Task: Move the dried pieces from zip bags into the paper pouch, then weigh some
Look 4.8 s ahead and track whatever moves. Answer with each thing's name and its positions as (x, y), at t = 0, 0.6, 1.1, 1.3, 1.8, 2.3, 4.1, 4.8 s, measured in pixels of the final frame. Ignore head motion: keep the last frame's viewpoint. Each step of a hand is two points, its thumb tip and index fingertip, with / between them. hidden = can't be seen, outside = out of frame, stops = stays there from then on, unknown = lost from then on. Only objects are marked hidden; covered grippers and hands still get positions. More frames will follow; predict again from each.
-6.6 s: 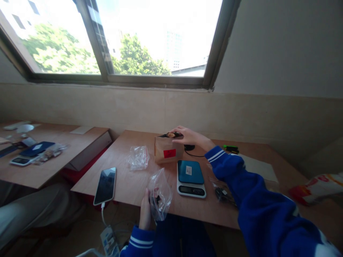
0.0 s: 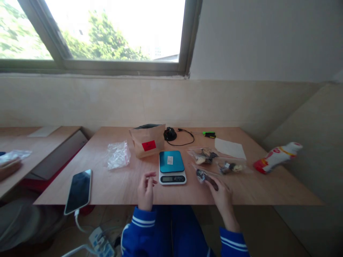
clear zip bag: (207, 179) (165, 190) (155, 188) (154, 189) (170, 193) (163, 180) (146, 179) (146, 180)
left hand: (153, 176)/(155, 174) (171, 187)/(164, 186) (169, 189)/(164, 198) (168, 190)/(161, 202) (166, 192)/(163, 205) (155, 182)/(160, 176) (135, 176)/(147, 173) (136, 178)/(145, 175)
right hand: (206, 180)/(206, 176) (180, 185)/(178, 172) (167, 195)/(161, 182) (162, 201)/(159, 183) (186, 180)/(176, 178) (180, 172)/(178, 162) (159, 120)/(161, 118) (149, 126)/(146, 127)

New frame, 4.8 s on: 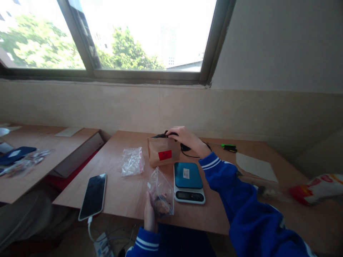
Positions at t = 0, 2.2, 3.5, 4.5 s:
brown paper pouch with red label: (163, 151) (167, 167) (164, 156) (167, 152)
clear zip bag: (161, 193) (138, 196) (140, 180) (140, 180)
left hand: (150, 189)/(159, 187) (136, 193)/(136, 184) (165, 160)/(167, 158) (166, 153)/(168, 149)
right hand: (169, 135)/(165, 136) (183, 175)/(175, 168) (175, 137)/(176, 136) (173, 119)/(170, 120)

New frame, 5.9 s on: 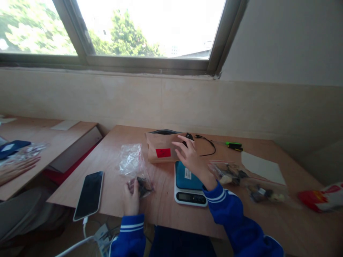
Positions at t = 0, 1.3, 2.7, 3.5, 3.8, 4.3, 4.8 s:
clear zip bag: (140, 185) (162, 189) (146, 194) (152, 192) (156, 190) (162, 197) (163, 197)
small bunch of dark dried pieces: hidden (166, 193) (172, 125) hidden hidden hidden hidden
bunch of black dried pieces: hidden hidden (151, 208) (156, 205) (160, 198) stops
left hand: (137, 179)/(134, 180) (153, 186)/(154, 183) (134, 189)/(140, 184) (140, 187)/(146, 180) (146, 189)/(153, 178) (151, 185)/(160, 183) (151, 185)/(156, 181)
right hand: (177, 150)/(171, 143) (164, 196)/(166, 187) (168, 126)/(165, 127) (168, 173)/(163, 176) (163, 189)/(161, 190) (161, 209)/(152, 198) (159, 209)/(156, 205)

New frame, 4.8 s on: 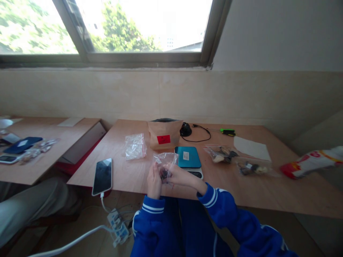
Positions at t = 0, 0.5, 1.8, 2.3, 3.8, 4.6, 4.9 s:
clear zip bag: (165, 168) (163, 170) hidden (137, 145) (135, 147) stops
clear zip bag of dried pieces: (222, 153) (222, 153) (222, 153) (222, 153) (228, 158) (186, 185) (186, 183)
bunch of black dried pieces: (165, 173) (164, 175) (167, 115) hidden hidden hidden hidden
right hand: (162, 181)/(160, 178) (160, 183)/(156, 179) (166, 117)/(157, 113) (187, 138)/(181, 135) (235, 153)/(229, 153) (202, 198)/(194, 180) (201, 197)/(191, 178)

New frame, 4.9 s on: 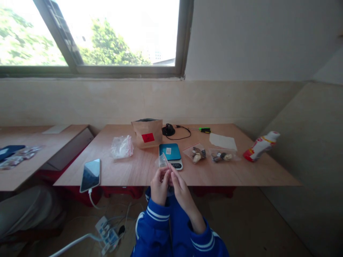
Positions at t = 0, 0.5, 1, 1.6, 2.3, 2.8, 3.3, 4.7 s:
clear zip bag of dried pieces: (163, 166) (158, 164) (156, 155) (160, 154) (169, 150) (165, 147) (163, 148) (144, 154)
left hand: (171, 171)/(170, 170) (167, 165)/(164, 170) (165, 156)/(158, 164) (169, 158)/(168, 163) (153, 153)/(156, 152) (161, 154)/(162, 155) (157, 154)/(157, 154) (142, 156)/(149, 156)
right hand: (173, 173)/(168, 163) (166, 168)/(162, 158) (161, 161)/(157, 154) (169, 152)/(161, 155) (179, 141)/(174, 142) (170, 150)/(172, 148) (163, 156)/(162, 152) (160, 119)/(158, 117)

